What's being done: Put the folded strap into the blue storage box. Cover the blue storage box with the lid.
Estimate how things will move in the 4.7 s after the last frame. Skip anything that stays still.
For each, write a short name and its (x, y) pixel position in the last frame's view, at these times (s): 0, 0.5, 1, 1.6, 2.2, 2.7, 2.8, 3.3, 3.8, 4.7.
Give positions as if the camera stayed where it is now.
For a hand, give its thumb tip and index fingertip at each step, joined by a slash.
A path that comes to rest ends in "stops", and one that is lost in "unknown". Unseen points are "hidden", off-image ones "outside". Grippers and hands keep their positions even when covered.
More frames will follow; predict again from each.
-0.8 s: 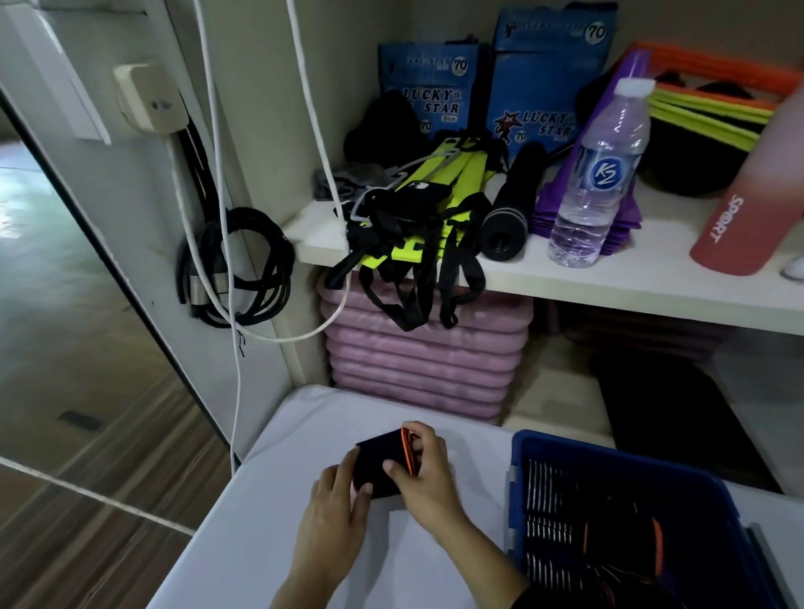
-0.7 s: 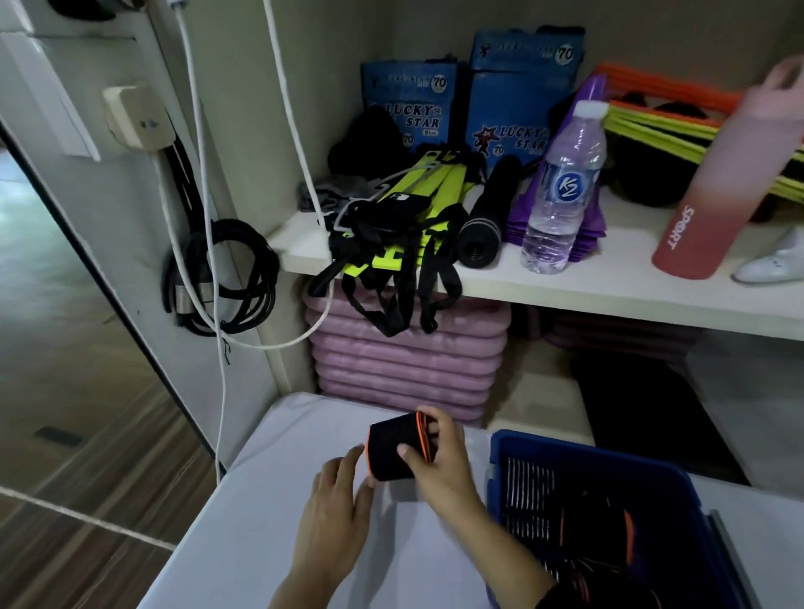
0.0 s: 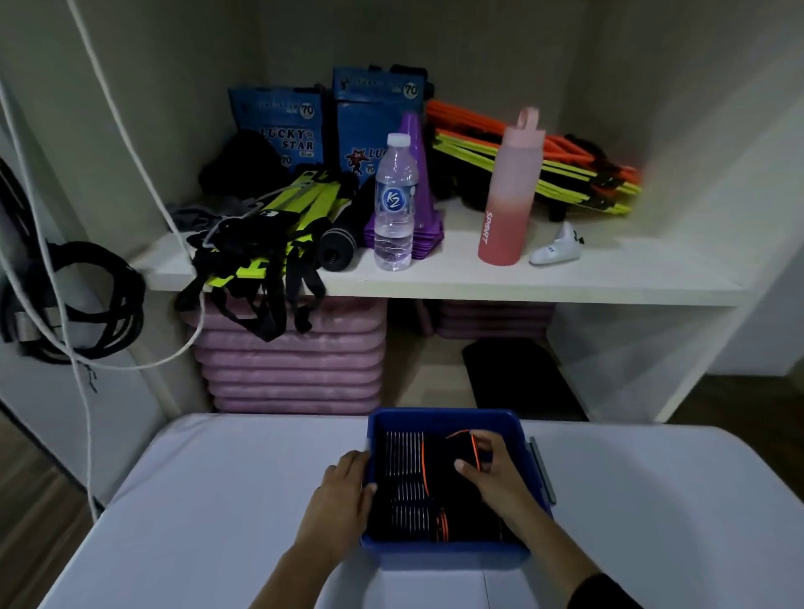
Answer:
folded black strap with orange trim: (452, 462) (459, 477) (460, 479) hidden hidden hidden hidden (543, 479) hidden hidden
blue box lid with black handle: hidden hidden hidden outside outside outside outside (599, 82) (497, 430) (462, 468)
left hand: (372, 479)/(370, 445) (371, 479)/(370, 445) (381, 466)/(380, 439) (506, 150)/(497, 149) outside outside outside (495, 186)/(464, 129) (429, 504)/(411, 456) (448, 490)/(425, 470)
right hand: (457, 469)/(466, 439) (463, 486)/(463, 437) (467, 481)/(476, 441) (583, 159)/(579, 148) outside outside outside (677, 200)/(702, 88) (557, 533)/(565, 449) (499, 488)/(498, 451)

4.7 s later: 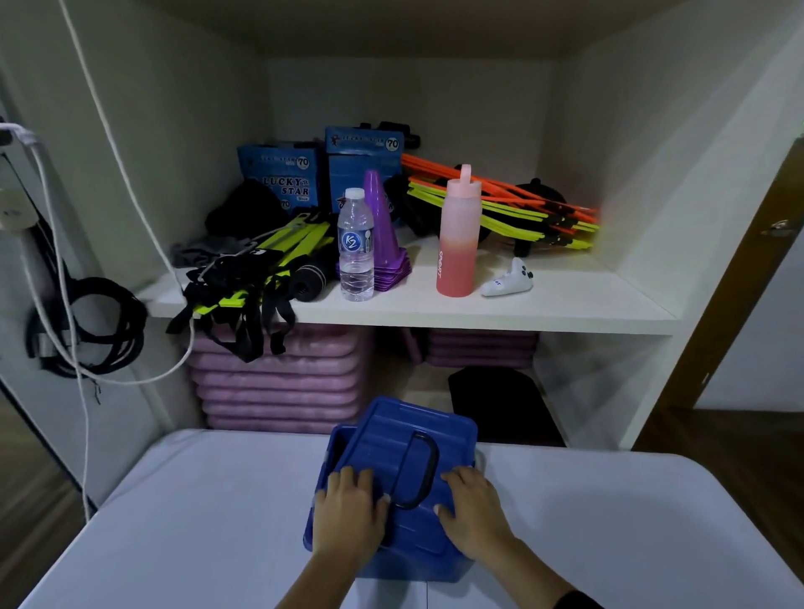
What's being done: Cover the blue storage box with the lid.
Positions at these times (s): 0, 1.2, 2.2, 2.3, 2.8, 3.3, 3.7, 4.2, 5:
left hand: (385, 496)/(369, 479) (376, 479)/(375, 441) (383, 485)/(377, 444) (401, 479)/(392, 438) (441, 494)/(428, 445) (441, 495)/(428, 447) (362, 464)/(355, 431) (330, 487)/(306, 459) (324, 465)/(324, 442)
right hand: (433, 498)/(439, 465) (448, 483)/(455, 448) (457, 488)/(452, 455) (460, 485)/(460, 449) (478, 476)/(476, 455) (460, 479)/(466, 453) (390, 464)/(396, 428) (348, 487)/(353, 450) (348, 488)/(355, 447)

